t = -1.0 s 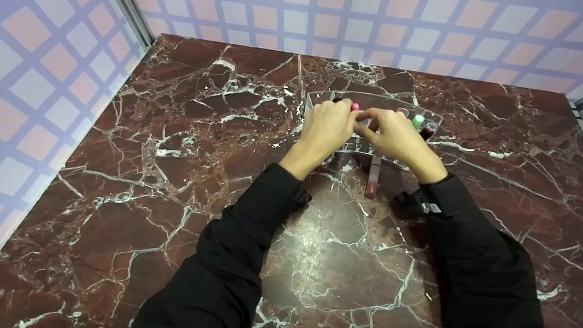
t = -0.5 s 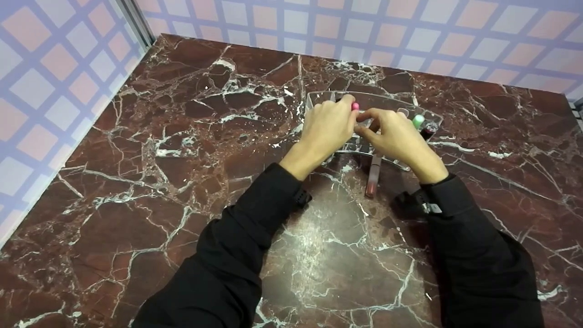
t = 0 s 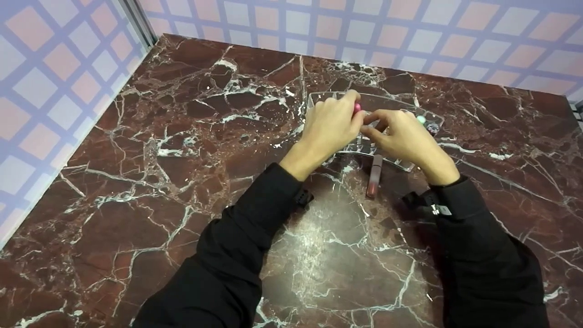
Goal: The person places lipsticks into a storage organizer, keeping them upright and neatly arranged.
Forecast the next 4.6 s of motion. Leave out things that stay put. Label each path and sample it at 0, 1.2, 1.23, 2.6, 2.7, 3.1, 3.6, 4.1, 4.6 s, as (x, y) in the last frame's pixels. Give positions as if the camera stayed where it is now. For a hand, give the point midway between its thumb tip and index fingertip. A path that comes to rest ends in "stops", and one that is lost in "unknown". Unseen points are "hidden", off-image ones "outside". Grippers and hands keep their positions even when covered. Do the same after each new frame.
left hand: (357, 104) (374, 156) (374, 159) (372, 181) (371, 181) (365, 180) stops
right hand: (357, 123) (377, 152) (377, 152) (379, 158) (379, 159) (376, 161) (377, 167) stops

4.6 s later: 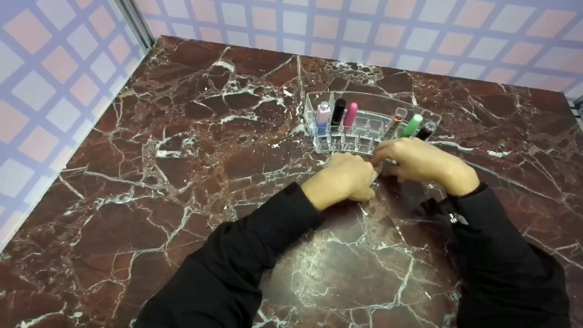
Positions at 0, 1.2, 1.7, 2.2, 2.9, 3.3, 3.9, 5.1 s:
mauve lip gloss tube with pale cap: (375, 174) (376, 161) (376, 142) (379, 136) (378, 134) (377, 128) (379, 109) (372, 111)
left hand: (362, 183) (376, 162) (365, 155) (366, 152) (364, 148) (365, 140) (367, 117) (358, 120)
right hand: (374, 165) (374, 150) (378, 127) (381, 117) (380, 115) (382, 109) (379, 93) (372, 97)

